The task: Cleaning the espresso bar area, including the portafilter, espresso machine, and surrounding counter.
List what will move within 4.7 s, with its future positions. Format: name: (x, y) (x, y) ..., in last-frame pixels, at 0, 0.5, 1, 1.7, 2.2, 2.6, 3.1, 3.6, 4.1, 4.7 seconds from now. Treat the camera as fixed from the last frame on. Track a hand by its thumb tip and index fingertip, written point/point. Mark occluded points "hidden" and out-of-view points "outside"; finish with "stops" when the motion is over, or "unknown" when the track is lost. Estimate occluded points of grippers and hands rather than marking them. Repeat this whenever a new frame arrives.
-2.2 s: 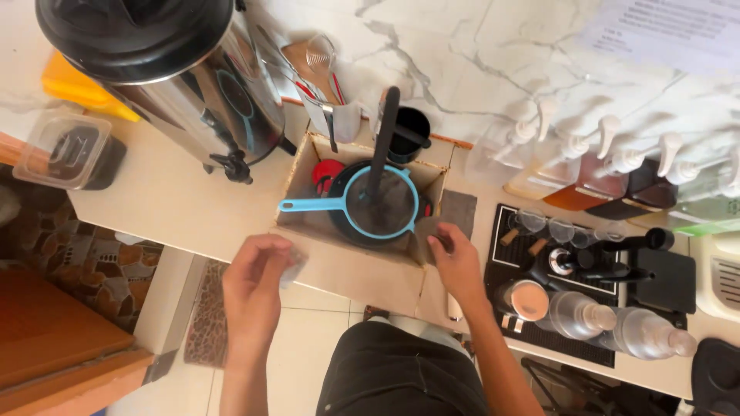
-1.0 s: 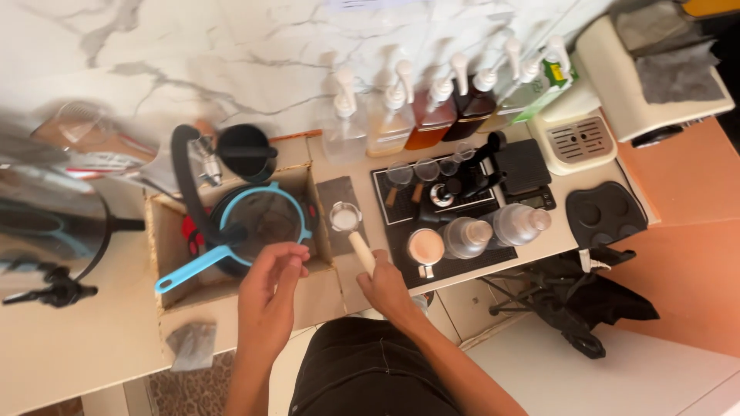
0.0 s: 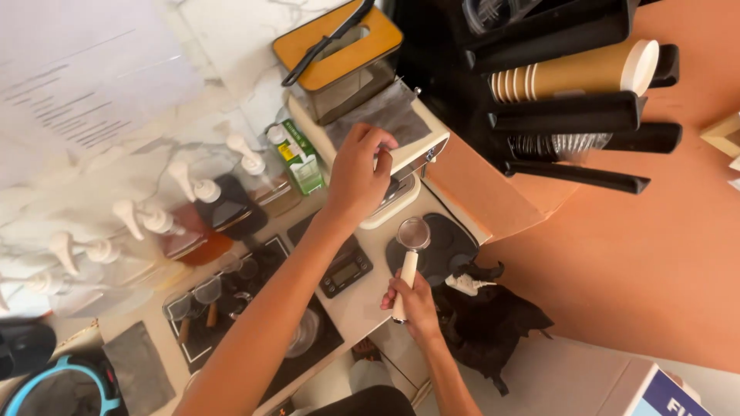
portafilter with cream handle: (409, 257) (362, 221) (346, 226) (425, 181) (411, 177) stops
small gray cleaning cloth: outside outside outside outside outside outside outside outside outside (358, 196)
large gray cloth: (384, 118) (384, 118) (384, 118) (384, 118) (400, 127) (368, 129) (417, 105) stops
left hand: (387, 150)/(393, 144) (409, 134)/(420, 116) (413, 135)/(426, 116) (412, 134)/(419, 109) (406, 133)/(414, 123) (383, 145)/(385, 122) (399, 403)/(400, 377) outside outside (400, 387)/(386, 364)
right hand: (392, 280)/(394, 280) (355, 213)/(358, 206) (338, 221)/(352, 211) (406, 177)/(407, 197) (450, 217)/(434, 223) (449, 282)/(434, 287) (416, 296)/(415, 302) (394, 337)/(394, 340) outside (366, 194)/(380, 201)

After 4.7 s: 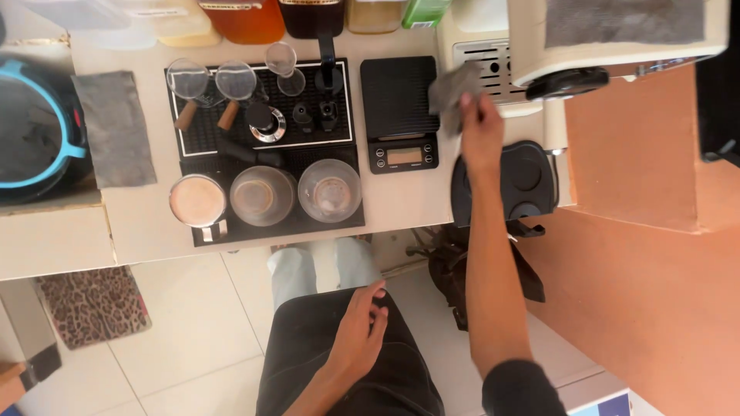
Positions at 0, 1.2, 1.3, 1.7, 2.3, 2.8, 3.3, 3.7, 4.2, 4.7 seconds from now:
small gray cleaning cloth: (454, 92) (474, 48) (494, 41) (461, 40) (472, 41) (539, 21) (558, 31) (468, 70) (447, 33) (474, 163)
left hand: (385, 311)/(382, 283) (340, 294)/(341, 280) (343, 294)/(343, 280) (343, 294)/(345, 282) (343, 291)/(348, 287) (340, 298)/(347, 292) (343, 304)/(349, 300) (347, 304)/(354, 301) unknown
right hand: (464, 96)/(471, 113) (467, 83)/(477, 61) (476, 59)/(497, 36) (450, 54)/(460, 35) (460, 51)/(463, 29) (519, 23)/(534, 7) (535, 33)/(549, 19) (461, 86)/(462, 70) (428, 66)/(429, 46) (494, 172)/(496, 163)

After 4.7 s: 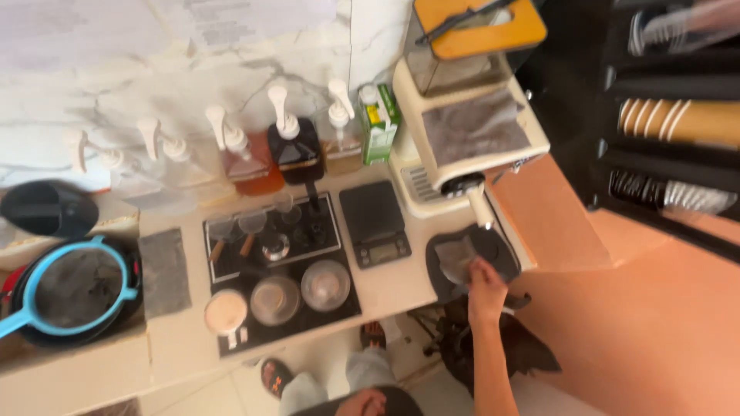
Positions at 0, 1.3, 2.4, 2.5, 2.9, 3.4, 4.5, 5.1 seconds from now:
small gray cleaning cloth: (456, 259) hidden outside outside (121, 412) (88, 376) (116, 282) (153, 299)
left hand: (374, 396)/(380, 398) (383, 391)/(390, 390) outside outside/(53, 410) outside (17, 261)/(23, 243) (110, 268)/(125, 275) (164, 278)/(175, 285)
right hand: (474, 263)/(473, 256) (426, 348)/(416, 341) outside outside (134, 395)/(123, 385) (92, 360)/(95, 349) (122, 266)/(116, 275) (138, 280)/(140, 290)

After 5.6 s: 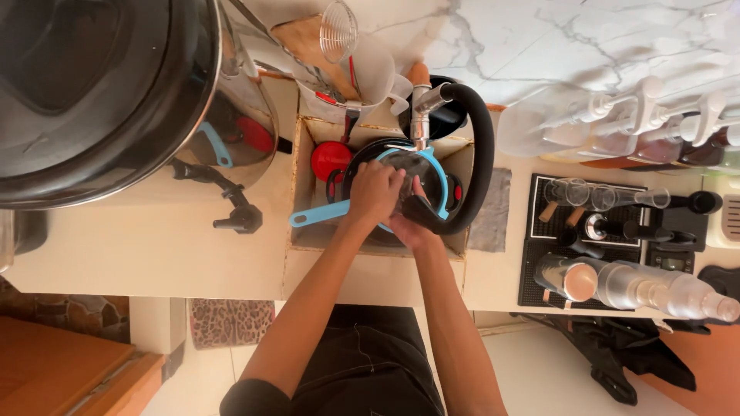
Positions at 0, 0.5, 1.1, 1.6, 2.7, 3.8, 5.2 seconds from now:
small gray cleaning cloth: (402, 196) (378, 202) (383, 215) (378, 216) (326, 232) (306, 237) (321, 278)
left hand: (401, 172)/(394, 179) (372, 202)/(373, 203) (387, 221)/(392, 222) (396, 228)/(385, 207) (342, 231)/(338, 224) (310, 252)/(312, 246) (323, 287)/(323, 265)
right hand: (419, 179)/(397, 178) (387, 189)/(383, 177) (413, 177)/(403, 191) (408, 199)/(392, 196) (364, 224)/(365, 208) (385, 248)/(382, 241) (362, 264)/(364, 254)

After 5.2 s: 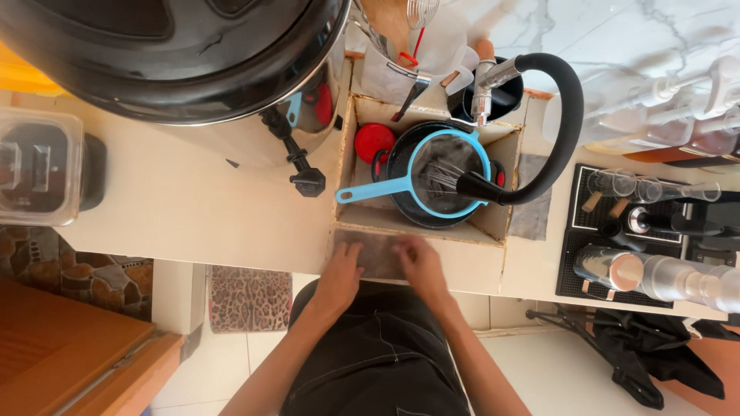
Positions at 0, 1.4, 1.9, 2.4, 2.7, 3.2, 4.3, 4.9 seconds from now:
small dark gray cleaning cloth: (445, 172) (445, 172) (439, 164) (443, 161) (432, 170) (431, 165) (436, 169) (434, 160)
left hand: (361, 268)/(361, 246) (427, 168)/(425, 164) (440, 164)/(440, 181) (418, 153)/(428, 166) (436, 168)/(436, 188) (431, 166)/(438, 185) (448, 190)/(444, 194) (433, 166)/(439, 176)
right hand: (400, 247)/(402, 237) (465, 193)/(462, 195) (459, 164)/(443, 170) (477, 153)/(458, 167) (454, 159)/(437, 173) (467, 148)/(456, 171) (447, 173)/(439, 192) (470, 144)/(458, 170)

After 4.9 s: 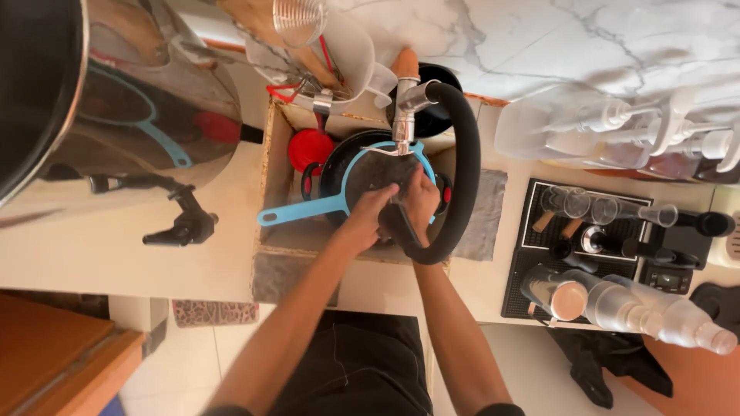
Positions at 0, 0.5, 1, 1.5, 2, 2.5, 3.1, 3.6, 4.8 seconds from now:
small dark gray cleaning cloth: (385, 179) (390, 182) (390, 180) (398, 178) (390, 207) (396, 211) (400, 201) (401, 220) (391, 289)
left hand: (386, 184)/(392, 194) (396, 183)/(396, 204) (391, 187)/(392, 203) (401, 187)/(391, 185) (415, 133)/(416, 133) (403, 154)/(398, 152) (406, 200)/(403, 191) (373, 200)/(360, 202) (366, 297)/(370, 277)
right hand: (419, 168)/(407, 194) (400, 195)/(386, 200) (405, 185)/(389, 202) (415, 187)/(393, 194) (394, 188)/(373, 190) (406, 193)/(399, 185) (413, 198)/(413, 191) (442, 227)/(437, 228) (392, 294)/(398, 277)

